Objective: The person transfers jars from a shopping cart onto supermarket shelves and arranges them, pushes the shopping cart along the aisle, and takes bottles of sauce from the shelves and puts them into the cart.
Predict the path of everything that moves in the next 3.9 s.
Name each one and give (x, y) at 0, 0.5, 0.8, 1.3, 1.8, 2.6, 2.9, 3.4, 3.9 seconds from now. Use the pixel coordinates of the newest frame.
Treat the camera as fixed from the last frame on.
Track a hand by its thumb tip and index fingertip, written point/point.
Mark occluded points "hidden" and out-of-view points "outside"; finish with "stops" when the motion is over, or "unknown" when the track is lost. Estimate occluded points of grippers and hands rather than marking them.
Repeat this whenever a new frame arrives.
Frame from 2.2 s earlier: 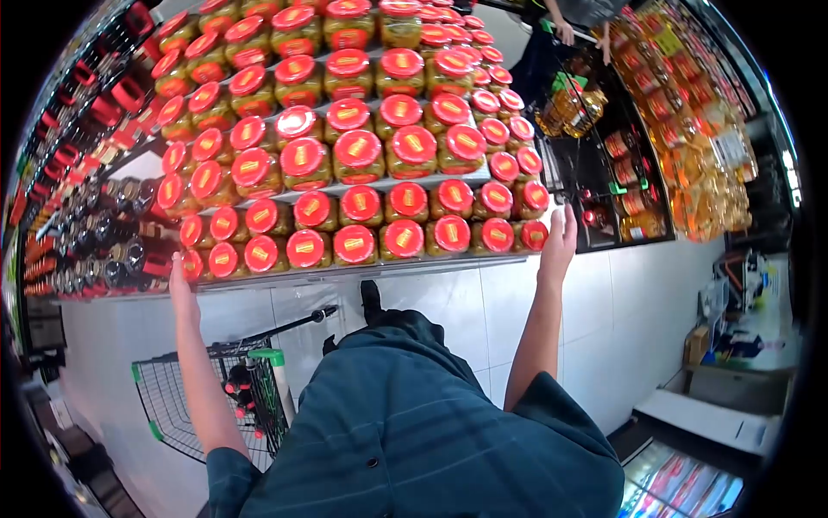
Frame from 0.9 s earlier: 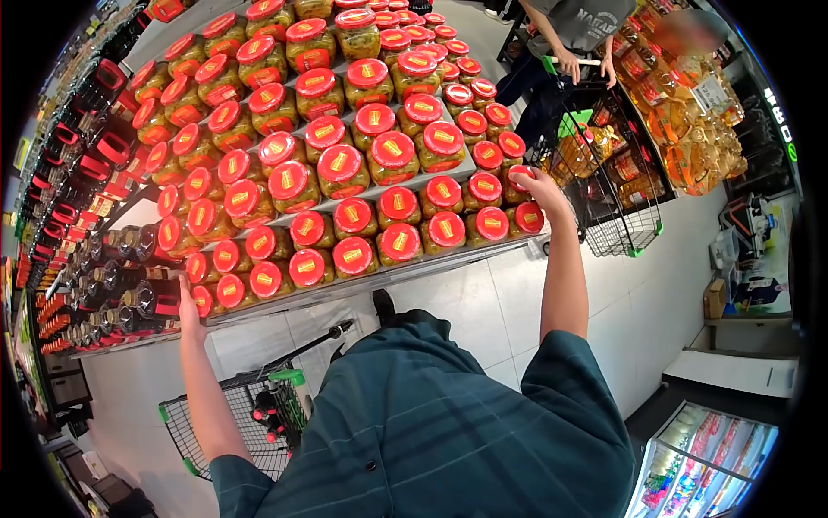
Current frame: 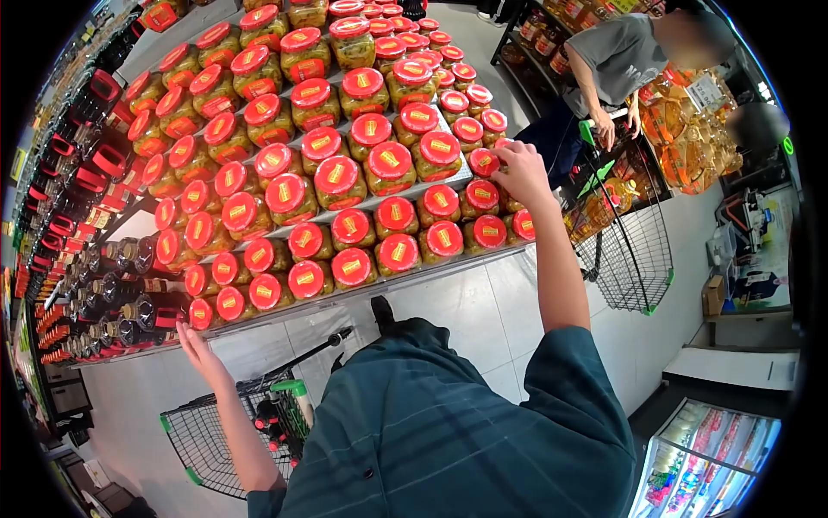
left hand: (186, 333)/(178, 322) (188, 346)/(184, 335) (192, 353)/(187, 342) (191, 356)/(187, 344) (193, 368)/(187, 354) (188, 336)/(200, 320) (183, 332)/(200, 313) (205, 309)/(197, 302) (200, 318)/(187, 314)
right hand: (496, 175)/(494, 151) (494, 176)/(487, 152) (504, 194)/(506, 171) (529, 185)/(523, 183) (526, 205)/(529, 213) (545, 211)/(534, 217) (545, 214)/(532, 215) (545, 215)/(535, 216) (519, 248)/(526, 228)

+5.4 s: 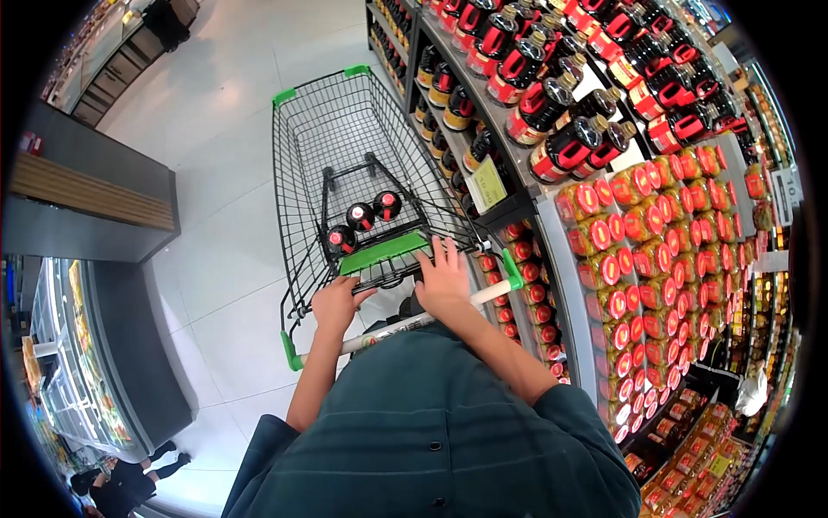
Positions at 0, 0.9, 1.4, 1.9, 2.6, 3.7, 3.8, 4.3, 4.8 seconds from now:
wire shopping cart with green trim: (360, 194) (351, 135) (344, 110) (337, 95) (331, 83) (326, 69) (320, 74) stops
left hand: (373, 292)/(357, 282) (345, 198)/(329, 197) (335, 151)/(319, 151) (326, 117)/(313, 118) (309, 97)/(298, 97) (353, 33)/(361, 32) (367, 42)/(375, 46) (467, 35)/(479, 59) (500, 43)/(511, 66)
right hand: (421, 281)/(423, 255) (399, 180)/(401, 172) (383, 139)/(383, 129) (372, 96)/(370, 89) (375, 81)/(373, 73) (419, 64)/(426, 62) (431, 65)/(435, 63) (505, 70)/(500, 68) (507, 65)/(513, 69)

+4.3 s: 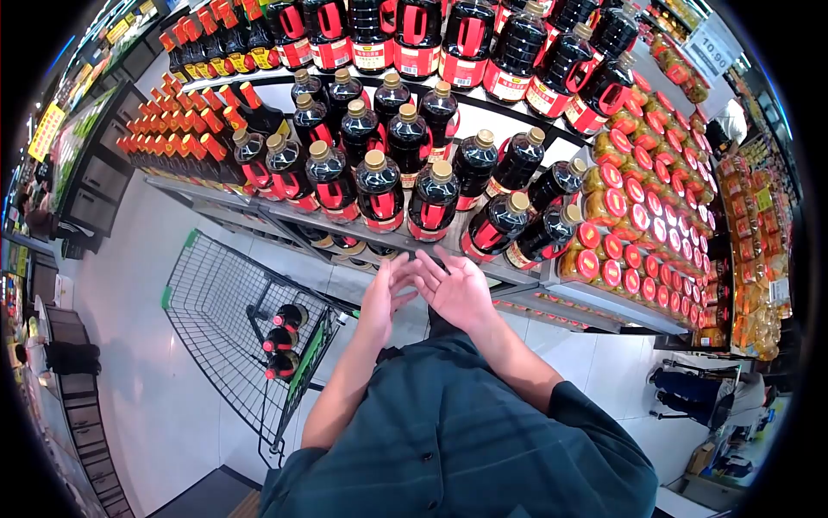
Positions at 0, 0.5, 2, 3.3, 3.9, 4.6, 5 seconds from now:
large dark sauce bottle with gold cap and red handle: (432, 203) (432, 203) (438, 214) (266, 336) (283, 330) (291, 345) (290, 346)
left hand: (382, 259)/(408, 256) (408, 217)/(430, 217) (390, 234)/(442, 223) (265, 368)/(282, 342) (265, 361)/(284, 346) stops
right hand: (453, 256)/(436, 246) (444, 240)/(438, 221) (491, 165)/(453, 187) (242, 338)/(254, 345) (286, 331)/(288, 335) (310, 353)/(308, 351) (312, 360)/(308, 357)

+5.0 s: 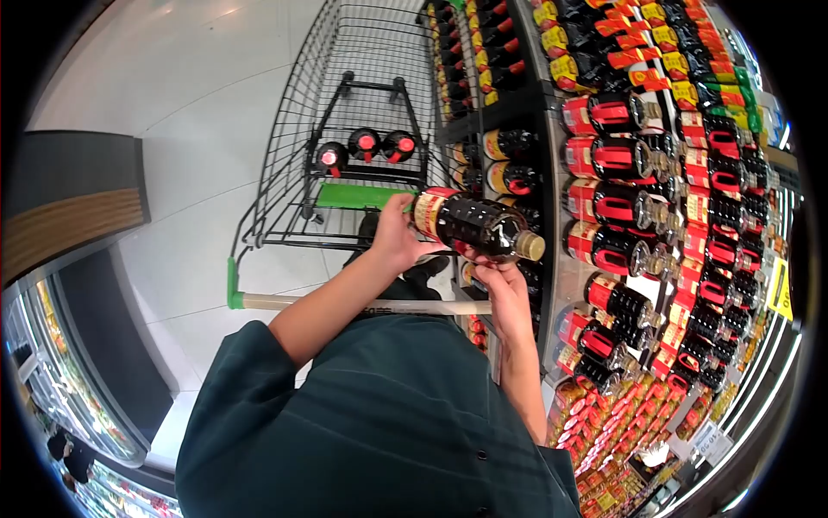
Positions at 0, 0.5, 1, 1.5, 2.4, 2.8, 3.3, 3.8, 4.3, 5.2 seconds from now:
large dark sauce bottle with gold cap and red handle: (471, 224) (426, 212) (415, 211) (433, 209) (435, 183) (448, 170) (437, 172) (463, 184) stops
left hand: (412, 193)/(427, 195) (398, 194)/(433, 194) (392, 194)/(426, 191) (399, 193)/(421, 193) (434, 210)/(434, 194) (450, 179)/(446, 162) (432, 176)/(431, 165) (508, 232)/(510, 220) (489, 294)/(499, 276) (581, 335)/(582, 324)
right hand: (480, 269)/(478, 259) (418, 263)/(425, 239) (410, 260)/(416, 237) (431, 252)/(430, 239) (437, 226)/(440, 210) (448, 251)/(447, 247) (467, 273)/(466, 255) (515, 304)/(523, 284) (526, 316)/(527, 300) (589, 372)/(598, 360)

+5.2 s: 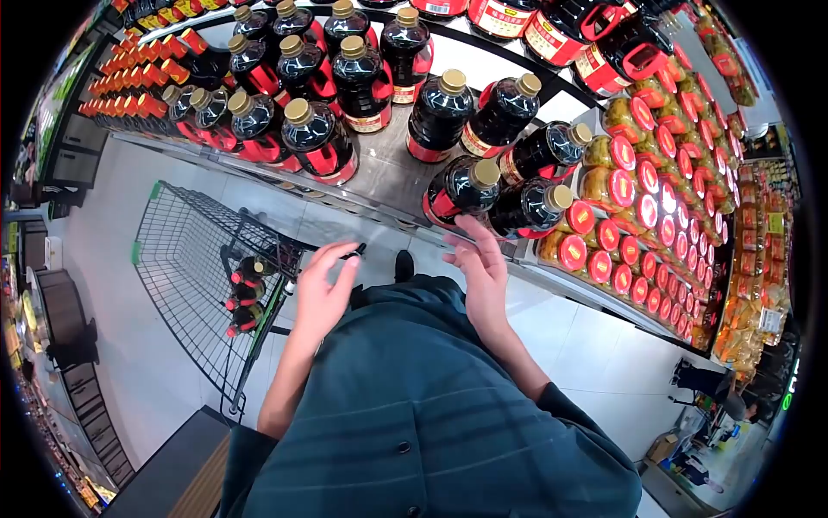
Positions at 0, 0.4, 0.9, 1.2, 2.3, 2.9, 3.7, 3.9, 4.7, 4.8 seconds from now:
large dark sauce bottle with gold cap and red handle: (462, 190) (460, 189) (440, 189) (431, 184) (465, 179) (440, 200) (437, 191) (422, 186) (443, 181) (451, 177)
left hand: (357, 262)/(354, 247) (460, 202)/(453, 152) (452, 195)/(442, 161) (431, 190)/(420, 155) (338, 229)/(338, 214) (418, 231)/(415, 185) (417, 210)/(411, 167) (373, 190)/(360, 154) (317, 138)/(297, 116) (319, 143)/(297, 123)
right hand: (461, 249)/(465, 217) (428, 236)/(437, 194) (416, 239)/(411, 216) (413, 225)/(416, 212) (459, 198)/(458, 194) (433, 223)/(434, 202) (435, 206)/(435, 191) (432, 207)/(432, 194) (446, 203)/(445, 190) (455, 198)/(453, 188)

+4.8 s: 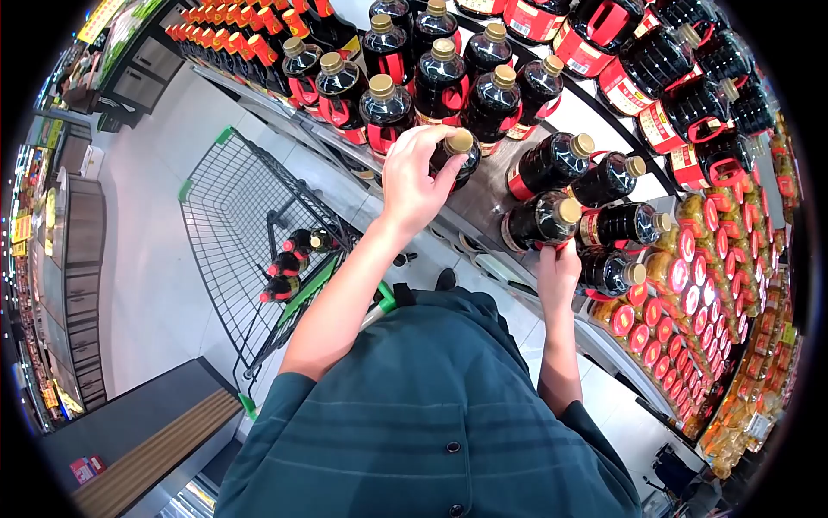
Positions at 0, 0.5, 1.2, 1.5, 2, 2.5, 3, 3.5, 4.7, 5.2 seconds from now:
large dark sauce bottle with gold cap and red handle: (540, 221) (547, 225) (563, 227) (559, 223) (533, 200) (338, 243) (265, 255) (278, 256) (260, 230) (273, 224)
left hand: (462, 158)/(452, 131) (451, 136)/(442, 114) (576, 231)/(588, 217) (555, 250)/(564, 204) (490, 212)/(508, 212) (295, 246)/(323, 230) (250, 269)/(272, 265) (271, 257)/(286, 252) (248, 243)/(257, 231) (282, 224)/(295, 218)
right hand: (549, 246)/(549, 236) (551, 247)/(554, 241) (545, 251)/(550, 240) (557, 246)/(551, 239) (560, 223)/(546, 237) (362, 264)/(338, 257) (261, 256)/(271, 263) (272, 273)/(276, 267) (278, 244)/(278, 237) (290, 247)/(296, 239)

